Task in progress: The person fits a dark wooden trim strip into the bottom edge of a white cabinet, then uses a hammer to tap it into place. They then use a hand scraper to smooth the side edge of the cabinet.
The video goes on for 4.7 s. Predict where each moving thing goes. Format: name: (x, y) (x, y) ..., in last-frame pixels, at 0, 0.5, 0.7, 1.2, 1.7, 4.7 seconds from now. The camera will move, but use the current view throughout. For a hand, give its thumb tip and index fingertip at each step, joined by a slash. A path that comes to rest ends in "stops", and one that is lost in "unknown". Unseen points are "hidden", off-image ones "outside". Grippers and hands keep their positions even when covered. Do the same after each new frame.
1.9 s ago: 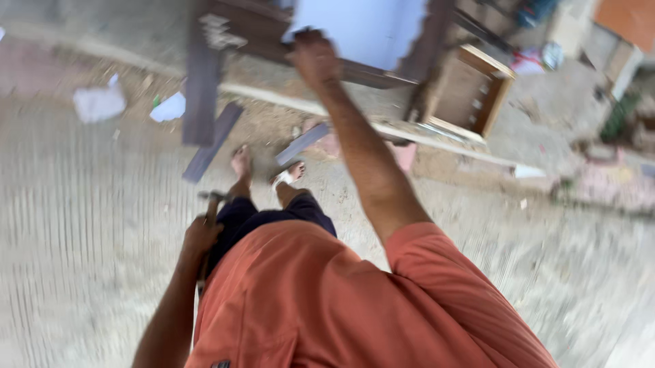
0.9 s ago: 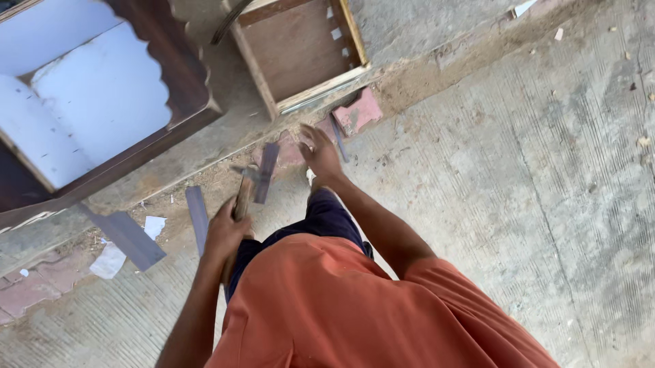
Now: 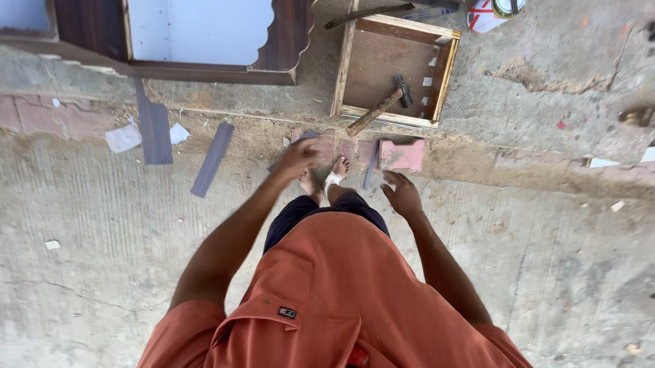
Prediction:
blue and red hand plane: hidden hidden hidden outside outside (248, 69)
left hand: (324, 153)/(320, 138) (246, 219)/(236, 214) (267, 227)/(255, 222) (301, 199)/(292, 195) (310, 200)/(301, 200) (258, 59)/(246, 72)
right hand: (380, 183)/(383, 168) (349, 116)/(345, 104) (364, 37)/(361, 28) outside outside (229, 48)/(227, 50)

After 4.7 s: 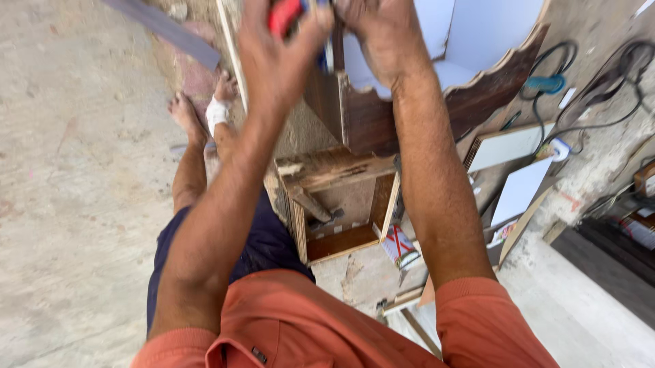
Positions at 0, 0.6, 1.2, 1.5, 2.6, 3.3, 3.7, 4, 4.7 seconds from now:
blue and red hand plane: (302, 17) (329, 79) (327, 89) outside outside outside outside (291, 17) outside
left hand: (325, 44)/(294, 7) (350, 111)/(313, 59) (355, 100)/(316, 41) outside outside outside outside (303, 32)/outside outside
right hand: (345, 8)/outside outside (357, 2)/outside outside outside outside outside outside outside

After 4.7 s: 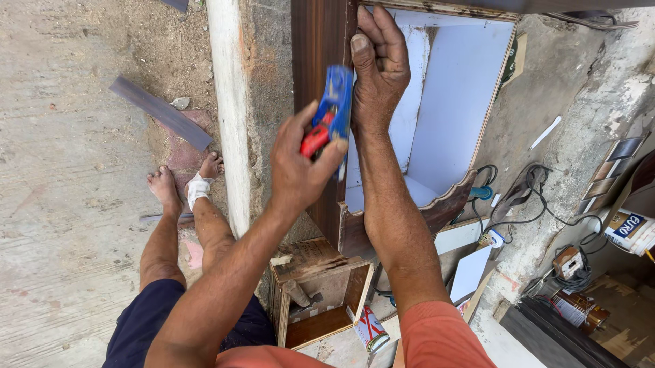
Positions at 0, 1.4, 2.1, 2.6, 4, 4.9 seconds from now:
blue and red hand plane: (329, 120) (326, 183) (329, 170) (331, 162) (333, 220) (349, 91)
left hand: (344, 146)/(313, 108) (340, 198)/(315, 159) unknown
right hand: (357, 43)/(378, 12) (364, 48)/(373, 26) unknown

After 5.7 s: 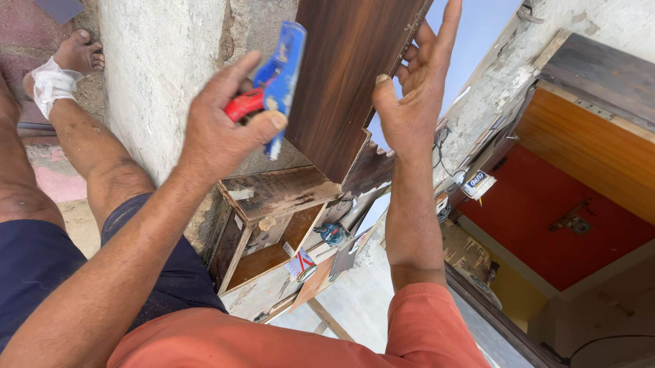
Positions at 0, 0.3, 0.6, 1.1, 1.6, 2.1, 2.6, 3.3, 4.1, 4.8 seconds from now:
blue and red hand plane: (270, 90) (343, 113) (341, 115) (370, 20) outside outside outside (343, 129) (372, 26) (370, 2)
left hand: (286, 122)/(256, 61) (345, 151)/(329, 94) (348, 150)/(328, 92) (369, 61)/(362, 1) (382, 28)/outside (386, 21)/outside (392, 4)/outside (359, 148)/(349, 84) (374, 66)/(353, 6) (381, 31)/outside
right hand: (383, 79)/(459, 20) (387, 93)/(413, 30) (411, 21)/outside (404, 30)/outside (397, 25)/outside (399, 27)/outside (400, 24)/outside (407, 25)/outside outside outside

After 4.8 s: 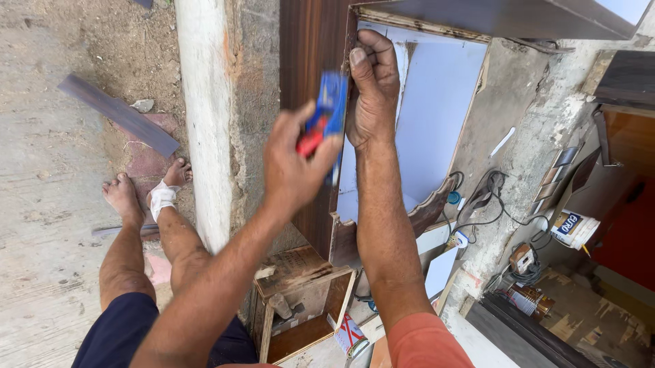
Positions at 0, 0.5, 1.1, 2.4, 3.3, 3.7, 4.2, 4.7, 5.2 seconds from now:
blue and red hand plane: (325, 121) (323, 98) (320, 14) (314, 123) (162, 160) (175, 162) (155, 186) (179, 207) (246, 194)
left hand: (338, 138)/(313, 102) (335, 113)/(311, 77) (334, 16)/outside (328, 130)/(301, 92) (166, 164)/(152, 146) (181, 164)/(166, 144) (160, 191)/(147, 173) (186, 213)/(168, 192) (255, 202)/(235, 172)
right hand: (357, 53)/(362, 34) (350, 57)/(353, 40) (346, 59)/(349, 35) (337, 56)/(339, 36) (423, 60)/(447, 38) (320, 53)/(344, 10) (291, 148)/(308, 80) (337, 138)/(366, 94) (384, 88)/(380, 83)

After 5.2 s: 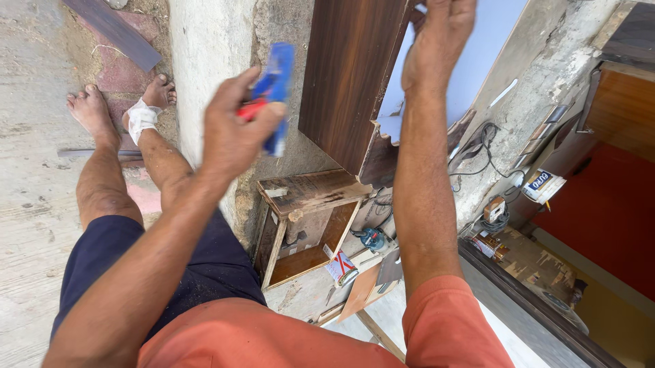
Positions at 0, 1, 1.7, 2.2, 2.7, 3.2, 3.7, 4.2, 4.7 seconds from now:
blue and red hand plane: (269, 98) (368, 64) (382, 30) outside outside outside (359, 107) (361, 113) (357, 123)
left hand: (281, 107)/(256, 72) (378, 90)/(361, 34) (401, 49)/outside outside outside outside (366, 131)/(349, 81) (369, 136)/(351, 86) (360, 149)/(344, 103)
right hand: outside outside (425, 3)/outside outside outside (426, 0)/outside (426, 9)/outside (426, 5)/outside (425, 11)/outside

